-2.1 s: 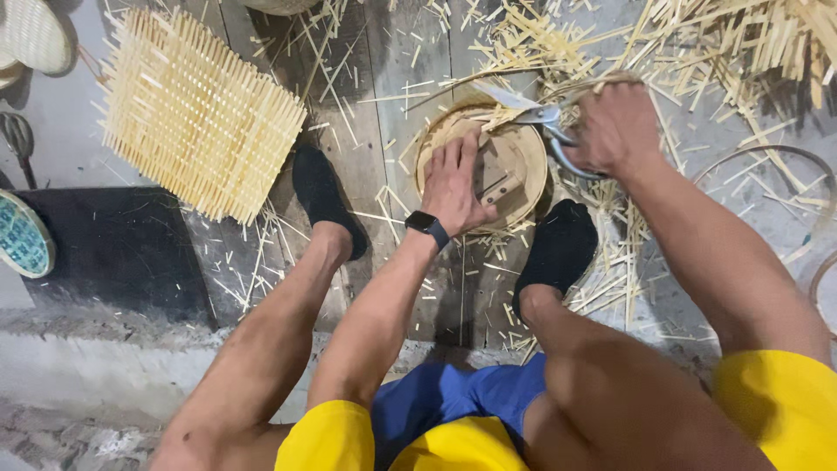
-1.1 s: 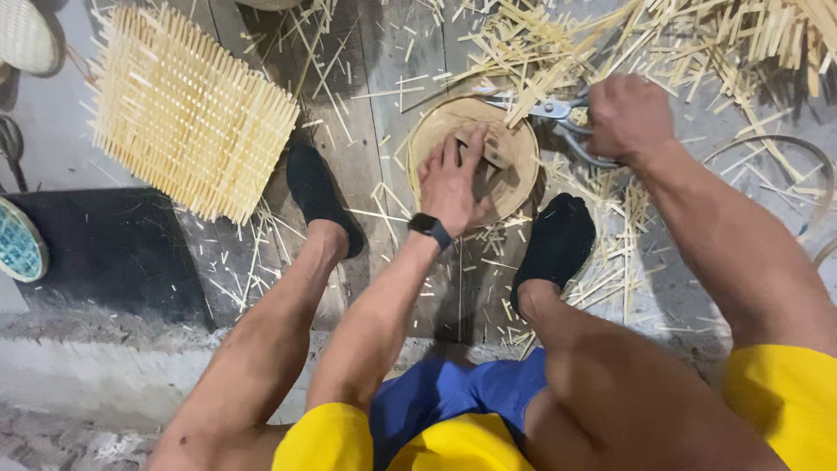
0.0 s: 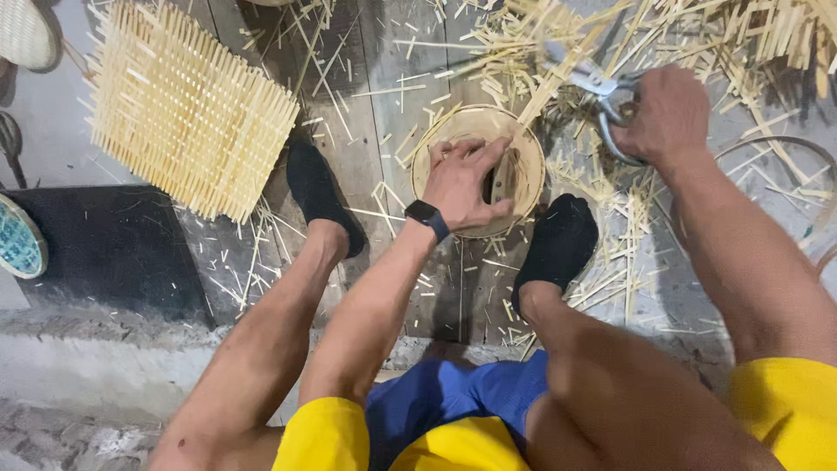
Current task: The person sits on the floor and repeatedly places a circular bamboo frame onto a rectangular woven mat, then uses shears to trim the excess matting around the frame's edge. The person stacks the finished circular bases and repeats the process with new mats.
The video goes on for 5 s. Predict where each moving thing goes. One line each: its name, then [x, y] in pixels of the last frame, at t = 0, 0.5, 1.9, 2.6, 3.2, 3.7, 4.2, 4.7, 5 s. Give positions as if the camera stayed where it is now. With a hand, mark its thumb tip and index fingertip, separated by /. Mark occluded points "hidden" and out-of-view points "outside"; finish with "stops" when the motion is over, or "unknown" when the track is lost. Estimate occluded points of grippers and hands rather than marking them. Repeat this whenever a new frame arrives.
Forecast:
large metal shears: [602, 88] [578, 75] stops
round wooden mold: [487, 170] [487, 175] [500, 145] [495, 133] [528, 147] [650, 132] [642, 125] stops
round woven bamboo base: [476, 167] [485, 172] [500, 145] [477, 115] [486, 106] [444, 123] outside outside outside
left hand: [504, 206]/[502, 139] [504, 109]/[499, 100] [448, 189]/[455, 182] [443, 179]/[441, 154] [428, 110]/[439, 97] [482, 141]/[458, 119] [360, 66]/[391, 39] outside outside
right hand: [610, 117]/[647, 106] [539, 153]/[546, 150] [550, 169]/[545, 172] [556, 137]/[560, 129] [557, 146]/[528, 123] [631, 143]/[743, 85] [622, 143]/[705, 89] [620, 143]/[695, 94] [622, 143]/[692, 98]

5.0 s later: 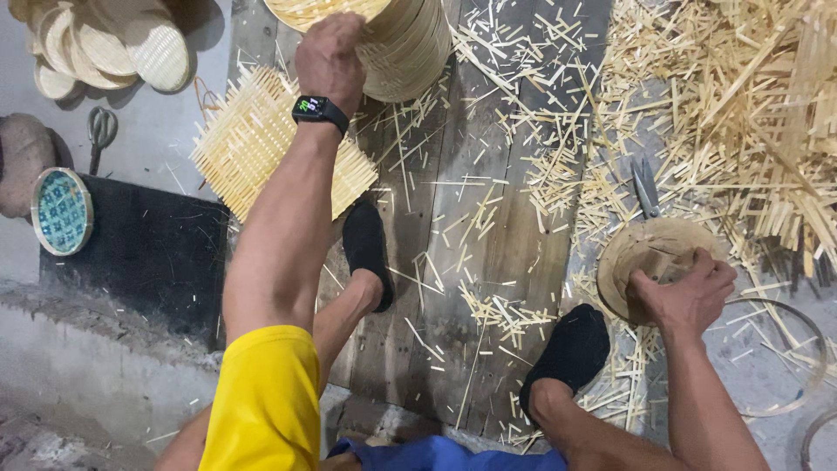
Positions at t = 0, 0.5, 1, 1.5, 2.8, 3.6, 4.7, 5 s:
round wooden mold: [658, 267] [648, 265] [521, 235] [523, 233] hidden hidden hidden hidden
woven bamboo mat: [267, 141] [267, 141] [267, 141] [297, 159] [521, 225] stops
thin bamboo ring frame: [761, 356] [761, 356] [761, 356] [761, 356] [761, 356] [588, 210] [527, 208] [524, 220]
left hand: [343, 42]/[361, 20] [383, 70]/[383, 46] [446, 207]/[442, 189] [308, 171]/[303, 176] [429, 205]/[410, 190] [499, 184]/[528, 199] [451, 207]/[450, 195] [462, 215]/[457, 206]
right hand: [640, 275]/[701, 254] [646, 277]/[707, 253] [565, 257]/[560, 256] [619, 263]/[613, 264] [693, 306]/[725, 306] [722, 257]/[688, 260] [614, 223]/[623, 206] [587, 223]/[594, 215]

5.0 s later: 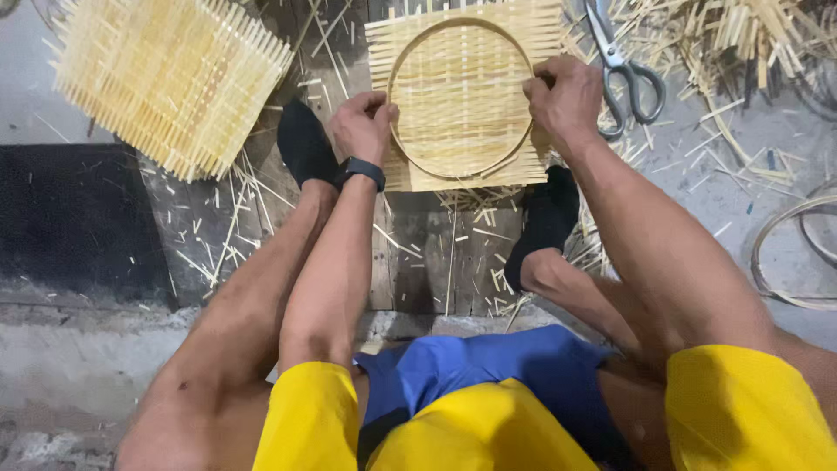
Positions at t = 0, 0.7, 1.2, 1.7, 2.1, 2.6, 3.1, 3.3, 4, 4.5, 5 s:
woven bamboo mat: [463, 94] [463, 94] [463, 94] [463, 94] [475, 85] [463, 107] [460, 112] [461, 112] [453, 125] [461, 109] [463, 107]
thin bamboo ring frame: [460, 98] [464, 106] [463, 109] [457, 109] [469, 104] [463, 103] [460, 112] [461, 112] [461, 120] [458, 109] hidden
left hand: [390, 106]/[382, 95] [398, 123]/[387, 111] [388, 108]/[383, 106] [395, 81]/[380, 64] [449, 31]/[448, 29] [453, 17]/[455, 21] [455, 21]/[444, 45] [454, 27]/[442, 40] [395, 83]/[394, 97] [452, 76]/[429, 32] [431, 176]/[447, 159]
right hand: [529, 82]/[535, 70] [533, 85]/[539, 77] [535, 83]/[540, 74] [491, 132]/[511, 80] [432, 184]/[428, 137] [483, 26]/[482, 30] [499, 30]/[501, 63] [503, 29]/[504, 74] [396, 52]/[426, 52] [556, 24]/[572, 5] [615, 128]/[635, 114]

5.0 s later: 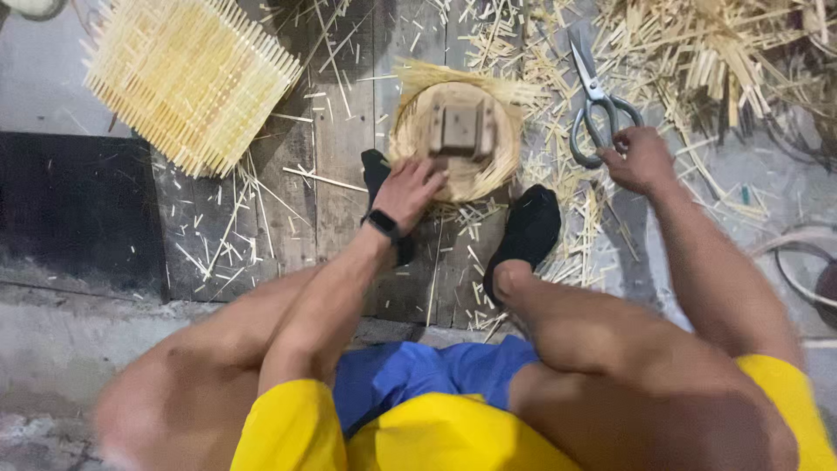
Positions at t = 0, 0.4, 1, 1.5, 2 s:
large metal shears: [598, 102] [587, 118] [537, 163] [533, 144] [528, 118]
left hand: [427, 193]/[441, 177] [490, 145]/[410, 109] [464, 171]/[432, 98] [490, 149]/[425, 101] [494, 162]/[450, 95]
right hand: [599, 156]/[617, 144] [583, 164]/[603, 144] [508, 152]/[512, 173] [533, 166]/[560, 149] [536, 144]/[564, 130]

